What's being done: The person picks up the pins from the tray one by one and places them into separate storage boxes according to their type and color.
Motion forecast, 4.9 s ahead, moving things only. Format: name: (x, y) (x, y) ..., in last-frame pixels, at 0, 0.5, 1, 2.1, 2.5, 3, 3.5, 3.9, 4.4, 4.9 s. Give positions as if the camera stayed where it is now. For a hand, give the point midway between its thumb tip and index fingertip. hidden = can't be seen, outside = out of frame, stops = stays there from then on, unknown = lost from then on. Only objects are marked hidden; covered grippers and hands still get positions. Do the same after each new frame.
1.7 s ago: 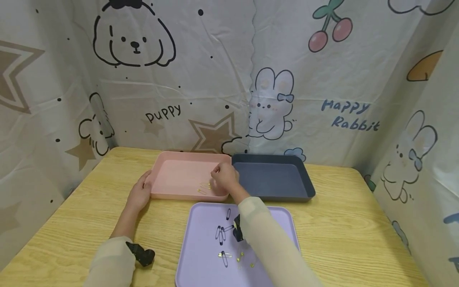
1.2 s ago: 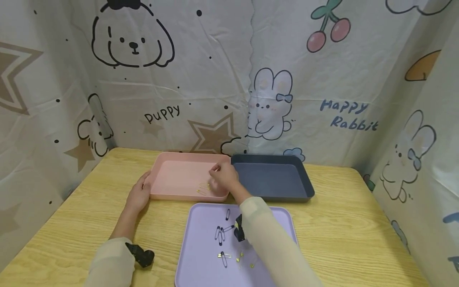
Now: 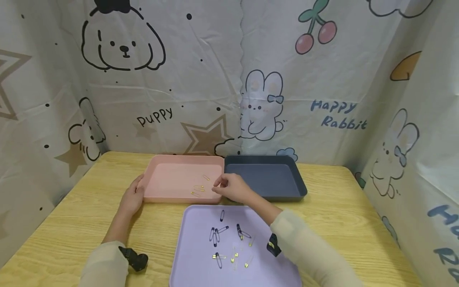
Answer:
gold safety pin: (252, 242) (252, 242) (252, 242) (252, 242) (253, 241) (251, 241) (250, 241) (248, 239) (247, 236) (248, 227)
right hand: (214, 187) (223, 195) (232, 205) (255, 232) (255, 234) (256, 235) (254, 236) (254, 236) (254, 234) (255, 226)

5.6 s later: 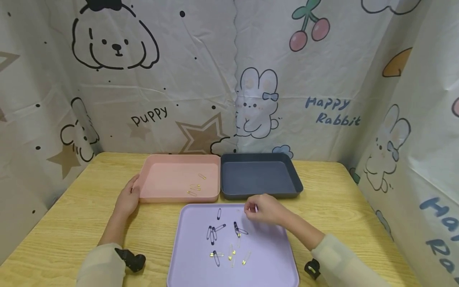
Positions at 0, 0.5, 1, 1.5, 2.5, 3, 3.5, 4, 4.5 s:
gold safety pin: (241, 210) (236, 197) (228, 185) (217, 176) (203, 172) (192, 176) (181, 183) (177, 187) (177, 188)
right hand: (246, 211) (241, 199) (233, 186) (222, 179) (208, 173) (198, 176) (187, 182) (183, 185) (183, 186)

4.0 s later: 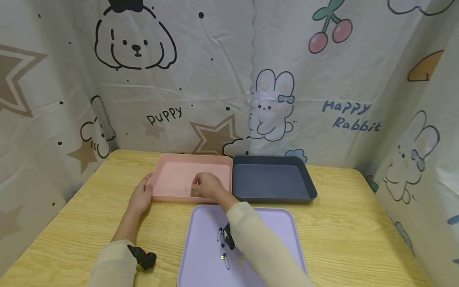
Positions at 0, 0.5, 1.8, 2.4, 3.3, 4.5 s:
right hand: (195, 185) (195, 186) (201, 181) (215, 188) (245, 211) (262, 256)

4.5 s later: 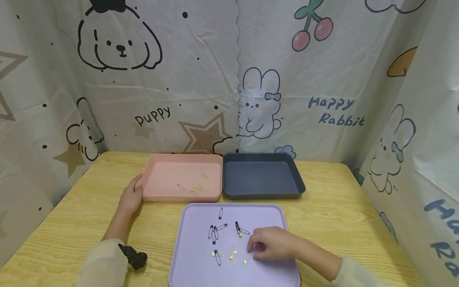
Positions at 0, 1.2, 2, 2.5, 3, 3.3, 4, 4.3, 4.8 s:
gold safety pin: (248, 258) (244, 240) (237, 193) (230, 181) (224, 174) (220, 171) (214, 166) (209, 165) (197, 166)
right hand: (252, 251) (249, 237) (243, 194) (235, 183) (229, 176) (225, 173) (218, 168) (213, 166) (201, 168)

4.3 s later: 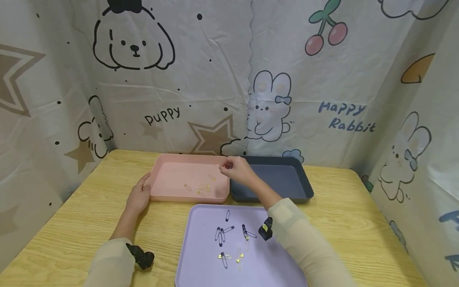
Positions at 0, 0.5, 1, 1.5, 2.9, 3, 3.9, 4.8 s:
gold safety pin: (217, 167) (205, 167) (197, 170) (194, 175) (191, 180) stops
right hand: (221, 168) (210, 169) (202, 172) (198, 176) (196, 181) (196, 181) (203, 181) (226, 211)

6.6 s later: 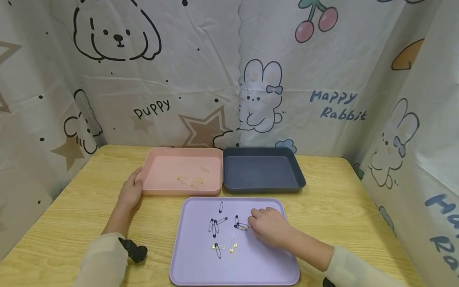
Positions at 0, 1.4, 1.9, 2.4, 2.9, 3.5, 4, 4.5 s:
gold safety pin: (246, 228) (244, 201) (232, 181) (220, 171) (209, 166) (201, 164) (198, 166) (197, 170)
right hand: (252, 223) (248, 203) (237, 185) (223, 174) (214, 169) (206, 167) (202, 169) (201, 170)

